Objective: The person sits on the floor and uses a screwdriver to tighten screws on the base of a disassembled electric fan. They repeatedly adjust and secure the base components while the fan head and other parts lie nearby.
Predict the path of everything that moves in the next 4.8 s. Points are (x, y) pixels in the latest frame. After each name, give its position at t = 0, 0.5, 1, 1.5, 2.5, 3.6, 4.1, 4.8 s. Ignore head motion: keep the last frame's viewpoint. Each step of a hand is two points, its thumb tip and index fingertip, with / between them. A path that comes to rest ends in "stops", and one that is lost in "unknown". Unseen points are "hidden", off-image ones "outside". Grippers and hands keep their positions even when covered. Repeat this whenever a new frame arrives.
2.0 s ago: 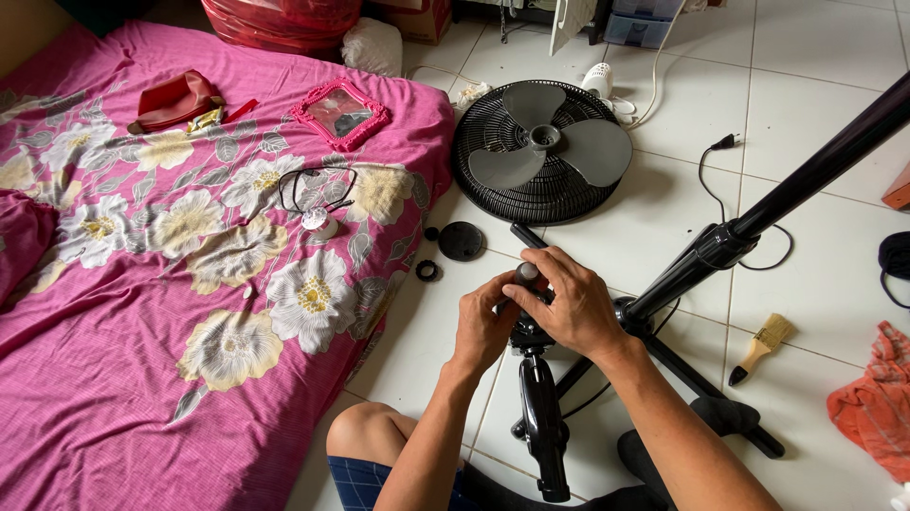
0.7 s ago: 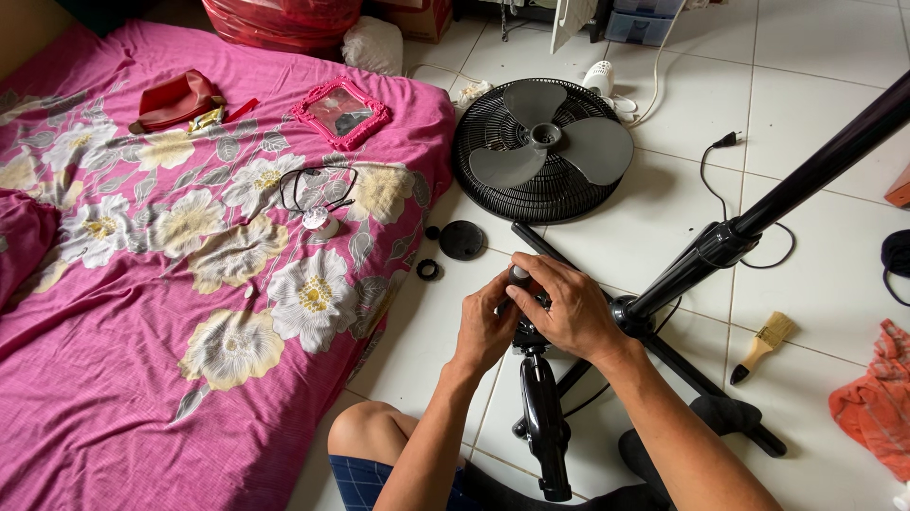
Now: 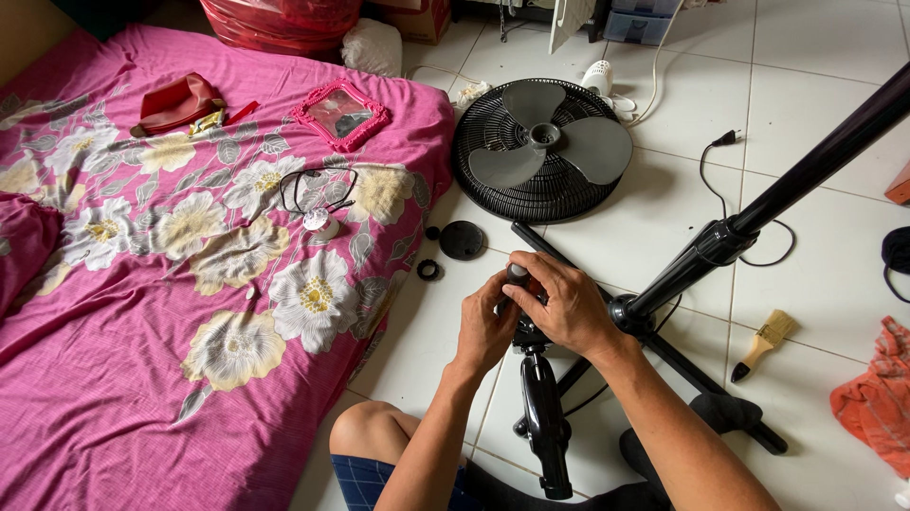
screwdriver with a gray-capped handle: (518, 275) (537, 279) (560, 270) (564, 287) (556, 290) (552, 297) stops
left hand: (521, 293)/(521, 270) (531, 327)/(512, 287) (528, 343)/(517, 308) (529, 340)/(530, 320) stops
right hand: (506, 289)/(511, 258) (525, 292)/(532, 262) (550, 270)/(568, 245) (555, 290)/(573, 260) (548, 296)/(558, 269) (552, 305)/(554, 281) (553, 308)/(549, 286) (549, 307)/(544, 283)

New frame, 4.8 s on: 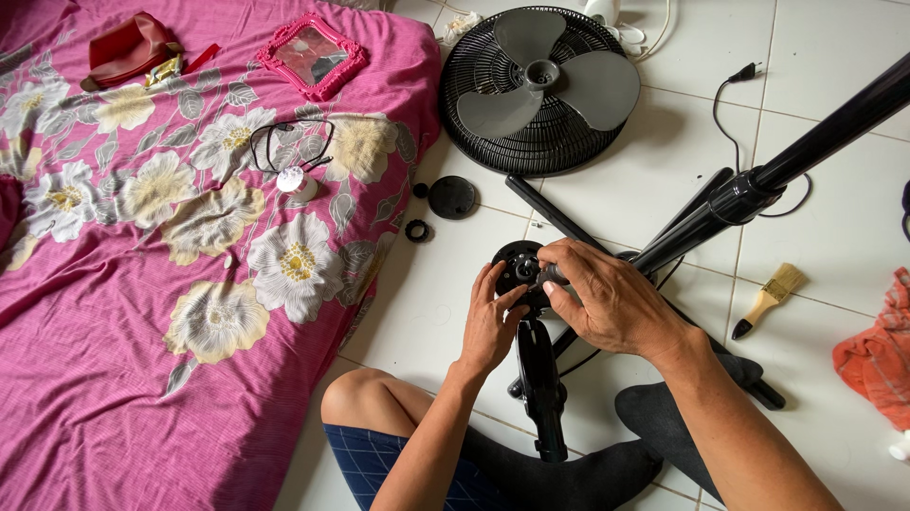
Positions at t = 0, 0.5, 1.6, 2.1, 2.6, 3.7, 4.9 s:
screwdriver with a gray-capped handle: (549, 277) (541, 270) (540, 274) (542, 270) (541, 266) (565, 268) (672, 291)
left hand: (526, 311)/(527, 288) (529, 315)/(524, 284) (552, 285)/(547, 268) (550, 288)/(544, 264) (549, 287)/(543, 257) (558, 305)/(482, 255) (615, 315)/(534, 242)
right hand: (550, 283)/(545, 257) (525, 274)/(535, 243) (518, 288)/(532, 250) (520, 285)/(537, 254) (525, 276)/(538, 248) (551, 286)/(545, 241) (642, 299)/(685, 252)

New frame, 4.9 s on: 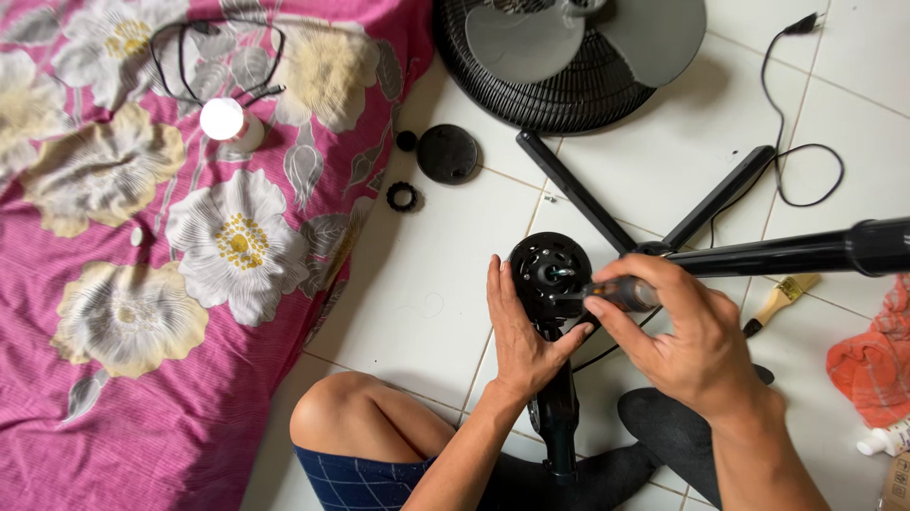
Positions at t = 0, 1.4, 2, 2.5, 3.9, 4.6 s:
screwdriver with a gray-capped handle: (614, 294) (542, 272) stops
left hand: (588, 326)/(502, 260) (544, 288)/(542, 270) (547, 289)/(537, 267) (546, 290)/(545, 275) stops
right hand: (591, 303)/(619, 257) (523, 283)/(536, 251) (518, 285)/(534, 254) (527, 289)/(530, 256) (520, 288)/(539, 266) (520, 286)/(542, 264)

